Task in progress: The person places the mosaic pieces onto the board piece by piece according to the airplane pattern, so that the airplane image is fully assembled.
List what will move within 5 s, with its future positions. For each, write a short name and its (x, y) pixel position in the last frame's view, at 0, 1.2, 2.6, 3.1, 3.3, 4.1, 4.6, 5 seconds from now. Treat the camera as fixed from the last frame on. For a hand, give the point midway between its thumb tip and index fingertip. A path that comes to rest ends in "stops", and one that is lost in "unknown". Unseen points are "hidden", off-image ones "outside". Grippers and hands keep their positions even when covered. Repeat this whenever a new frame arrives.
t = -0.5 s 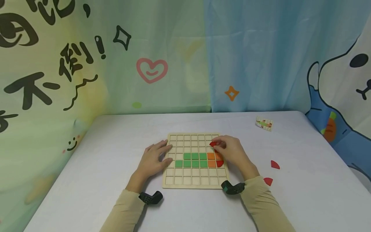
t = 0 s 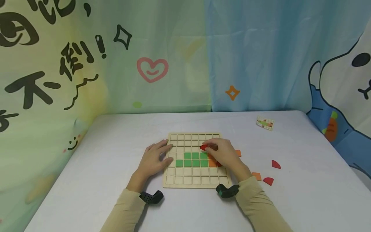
red quarter-circle tile: (203, 148) (181, 154) stops
right hand: (207, 145) (187, 151) (186, 152) (186, 153) (186, 153) (191, 146) (220, 140) (234, 149)

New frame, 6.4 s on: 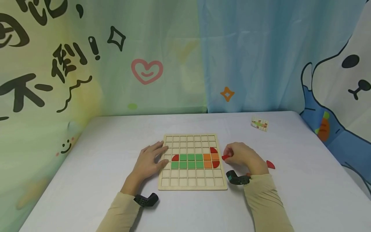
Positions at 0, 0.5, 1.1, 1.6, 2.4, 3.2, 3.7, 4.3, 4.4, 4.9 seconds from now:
red quarter-circle tile: (225, 157) (224, 152) (218, 145) (206, 146) (185, 154) (169, 162) (168, 163) stops
right hand: (228, 158) (227, 152) (220, 144) (207, 144) (188, 154) (173, 159) (172, 161) stops

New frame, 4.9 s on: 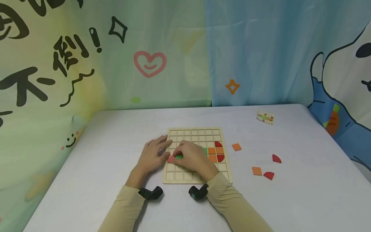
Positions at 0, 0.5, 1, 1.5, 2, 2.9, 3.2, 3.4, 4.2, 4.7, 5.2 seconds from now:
right hand: (178, 158) (177, 158) (178, 158) (183, 152) (208, 137) (246, 140) (243, 145) stops

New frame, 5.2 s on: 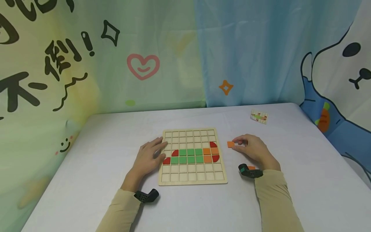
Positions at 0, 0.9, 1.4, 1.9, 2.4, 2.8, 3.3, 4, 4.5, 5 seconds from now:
orange square tile: (231, 144) (229, 140) (223, 137) (215, 135) (205, 136) (196, 141) (193, 143) stops
right hand: (236, 144) (234, 140) (229, 137) (220, 135) (209, 135) (201, 140) (197, 142) stops

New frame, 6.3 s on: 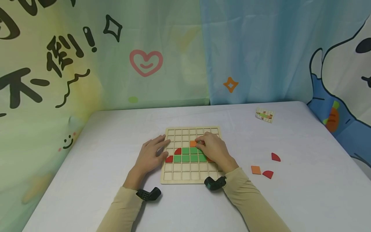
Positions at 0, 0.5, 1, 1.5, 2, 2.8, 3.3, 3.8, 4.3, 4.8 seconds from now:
red quarter-circle tile: (275, 157) (275, 157) (275, 157) (275, 157) (275, 157) (265, 152) (244, 141) (238, 142) (236, 141) (234, 139)
right hand: (199, 143) (199, 142) (199, 142) (210, 134) (257, 131) (264, 146) (246, 143) (239, 142) stops

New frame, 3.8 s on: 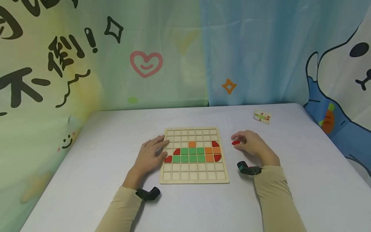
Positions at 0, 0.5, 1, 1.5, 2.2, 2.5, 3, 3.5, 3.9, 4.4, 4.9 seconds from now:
red quarter-circle tile: (236, 142) (234, 142) (232, 140) (231, 139) (229, 137) (229, 134) (225, 130) (211, 131) (203, 132) (195, 133) (193, 136)
right hand: (237, 142) (238, 142) (236, 141) (235, 139) (233, 137) (233, 134) (229, 130) (216, 130) (208, 130) (201, 132) (197, 134)

